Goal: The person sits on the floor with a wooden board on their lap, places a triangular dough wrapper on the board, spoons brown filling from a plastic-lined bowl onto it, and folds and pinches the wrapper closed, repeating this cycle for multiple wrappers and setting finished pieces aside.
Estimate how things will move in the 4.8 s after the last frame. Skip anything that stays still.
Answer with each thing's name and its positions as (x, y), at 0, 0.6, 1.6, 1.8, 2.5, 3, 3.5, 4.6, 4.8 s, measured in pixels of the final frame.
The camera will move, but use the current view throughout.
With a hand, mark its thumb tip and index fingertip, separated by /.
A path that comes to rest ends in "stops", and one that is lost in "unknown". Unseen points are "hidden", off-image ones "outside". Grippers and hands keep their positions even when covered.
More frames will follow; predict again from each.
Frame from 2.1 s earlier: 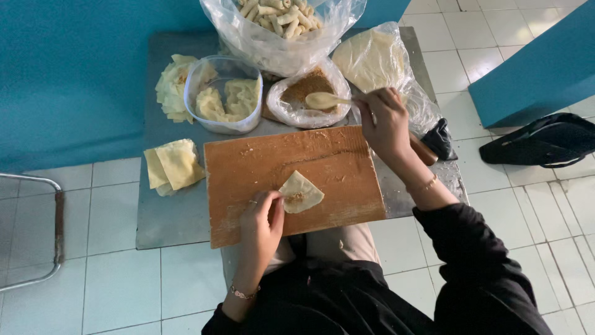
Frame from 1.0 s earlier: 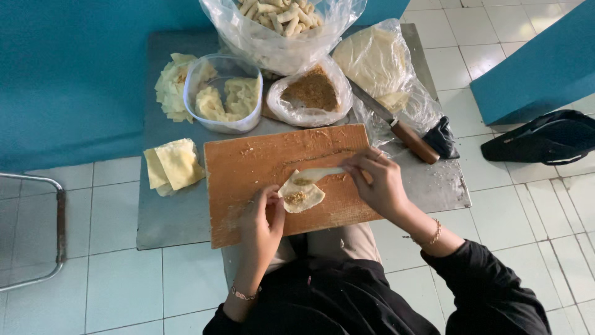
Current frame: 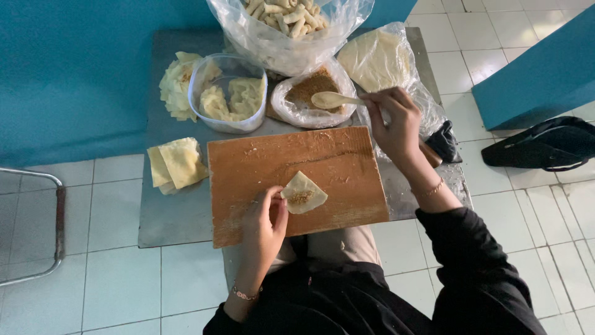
white plastic spoon: (335, 100) (319, 105) stops
left hand: (286, 202)/(283, 191) (285, 200)/(280, 187) (286, 204)/(286, 193) (287, 201)/(286, 192) (288, 204)/(287, 194) (302, 202)/(302, 187) (287, 211)/(310, 192) (286, 198)/(288, 194) (278, 207)/(287, 194)
right hand: (367, 102)/(362, 99) (264, 107)/(239, 91) (329, 170)/(318, 144) (335, 184)/(322, 157) (329, 209)/(332, 192) (321, 212)/(320, 195) (310, 217)/(314, 181) (314, 204)/(307, 197) (309, 213)/(308, 199)

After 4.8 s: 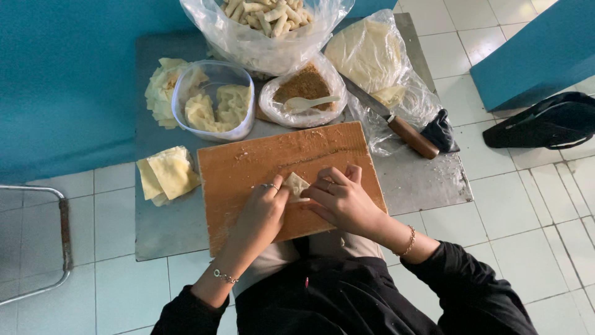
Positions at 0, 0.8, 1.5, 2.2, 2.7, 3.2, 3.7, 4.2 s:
dough wrapper with brown filling: (297, 187) (292, 185) (294, 181) (293, 180) (289, 179) (288, 172) (294, 165) (286, 180)
left hand: (277, 206)/(286, 193) (290, 190)/(279, 181) (279, 192)/(288, 180) (286, 191)/(285, 181) (285, 187)/(287, 176) (277, 183)/(283, 167) (282, 169)/(283, 164) (288, 190)/(288, 174)
right hand: (308, 210)/(306, 197) (301, 195)/(305, 188) (303, 193)/(302, 185) (307, 192)/(299, 187) (304, 185)/(297, 176) (308, 190)/(295, 173) (300, 171)/(294, 162) (304, 177)/(296, 168)

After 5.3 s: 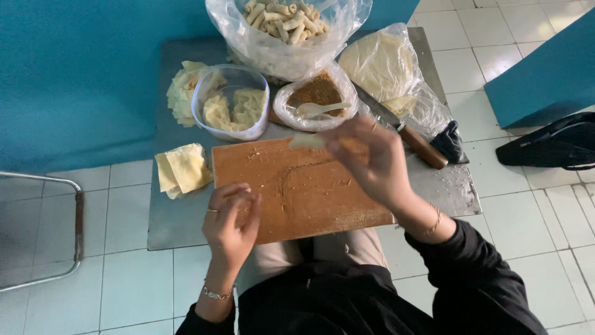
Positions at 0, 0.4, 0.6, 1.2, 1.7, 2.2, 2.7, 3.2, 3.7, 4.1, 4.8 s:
pale dough wrapper: (187, 168) (187, 168) (187, 168) (187, 168) (269, 198) (302, 185) (307, 189) (287, 195) (295, 208) (290, 205) (239, 209)
left hand: (256, 197)/(250, 195) (287, 202)/(249, 170) (384, 238)/(367, 185) (190, 174)/(168, 174) (259, 208)/(251, 200) (287, 208)/(285, 178) (287, 205)/(284, 184) (289, 206)/(273, 183) (287, 209)/(275, 189) (268, 207)/(253, 187) (308, 213)/(296, 199)
right hand: (333, 147)/(327, 137) (331, 81)/(325, 45) (360, 114)/(357, 78) (356, 175)/(351, 164) (303, 216)/(294, 188) (311, 177)/(311, 167) (313, 179)/(319, 171) (292, 215)/(301, 196) (313, 199)/(307, 198) (326, 181)/(319, 183) (314, 204)/(312, 200)

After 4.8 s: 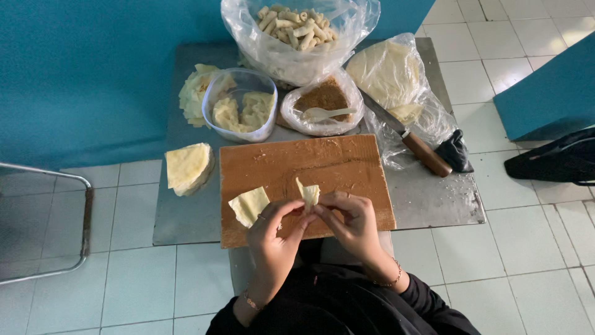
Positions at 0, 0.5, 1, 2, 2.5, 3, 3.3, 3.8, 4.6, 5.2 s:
pale dough wrapper: (308, 195) (301, 200) (298, 219) (339, 188) (343, 198) (340, 201) (336, 205) (335, 206) (352, 201) (352, 201)
pale dough wrapper: hidden hidden hidden (274, 214) (290, 207) (298, 190) (300, 189) (289, 189) stops
pale dough wrapper: (249, 206) (249, 206) (249, 206) (249, 206) (249, 206) (249, 206) (249, 206) (263, 208) (272, 208) (289, 214)
left hand: (311, 216)/(300, 202) (298, 214)/(293, 202) (279, 211)/(271, 201) (261, 200)/(257, 199) (283, 194)/(279, 194) (271, 189)/(268, 185) (284, 181)/(273, 167) (261, 202)/(252, 201) (269, 222)/(258, 203) (288, 225)/(281, 209)
right hand: (317, 208)/(316, 204) (309, 215)/(309, 209) (319, 200)/(311, 205) (353, 174)/(355, 177) (332, 220)/(338, 213) (327, 225)/(336, 219) (324, 234)/(337, 220) (337, 219)/(341, 212) (286, 232)/(290, 210) (308, 214)/(298, 212)

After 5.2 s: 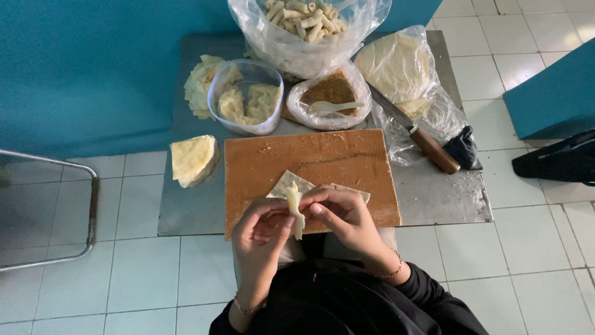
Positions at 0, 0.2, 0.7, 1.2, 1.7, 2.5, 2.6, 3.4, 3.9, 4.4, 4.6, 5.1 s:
pale dough wrapper: (295, 208) (291, 203) (284, 197) (288, 190) (294, 204) (305, 216) (308, 212) (346, 188) (320, 198) (371, 188) (357, 194) (351, 198)
torn dough wrapper scrap: hidden hidden hidden hidden hidden hidden hidden hidden hidden (268, 204) (288, 219) (197, 67)
left hand: (292, 220)/(285, 203) (285, 218)/(280, 193) (283, 212)/(268, 182) (298, 222)/(269, 175) (296, 219)/(279, 183) (303, 215)/(288, 196) (295, 214)/(284, 197) (279, 208)/(282, 201) (306, 213)/(300, 218) (271, 211)/(265, 220) (292, 210)/(285, 211) (199, 63)/(189, 75)
right hand: (312, 209)/(302, 207) (302, 219)/(291, 200) (298, 236)/(303, 210) (307, 219)/(305, 209) (306, 213)/(306, 210) (319, 200)/(315, 203) (325, 196)/(320, 197) (379, 173)/(370, 169) (355, 188)/(349, 187) (400, 172)/(390, 166) (384, 175)/(375, 171) (372, 177)/(364, 175)

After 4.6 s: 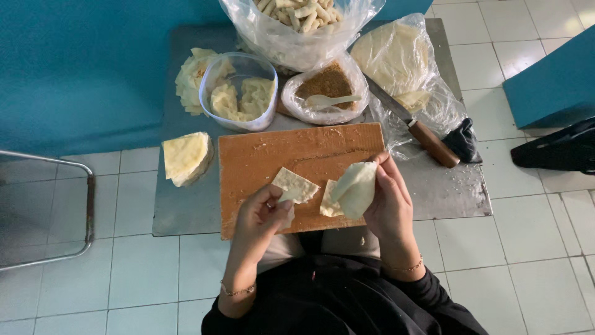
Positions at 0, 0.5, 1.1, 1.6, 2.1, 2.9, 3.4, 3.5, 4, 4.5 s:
pale dough wrapper: (355, 189) (347, 193) (343, 195) (306, 190) (313, 198) (312, 183) (310, 185) (309, 190) (305, 206) (309, 201)
torn dough wrapper scrap: (286, 214) (189, 60) hidden hidden hidden hidden hidden hidden hidden hidden
left hand: (290, 206)/(283, 206) (191, 56)/(181, 68) (205, 50)/(195, 42) (288, 196)/(307, 175) (292, 198)/(307, 192) (317, 207)/(306, 188) (312, 207)/(307, 198) (307, 204)/(306, 203) (277, 204)/(279, 203) (292, 207)/(280, 190)
right hand: (383, 169)/(374, 165) (370, 171)/(362, 168) (364, 175)/(357, 175) (320, 222)/(317, 211) (334, 190)/(334, 188) (313, 209)/(318, 198) (317, 205)/(319, 199) (319, 203)/(319, 199) (341, 183)/(334, 184) (330, 190)/(350, 159)

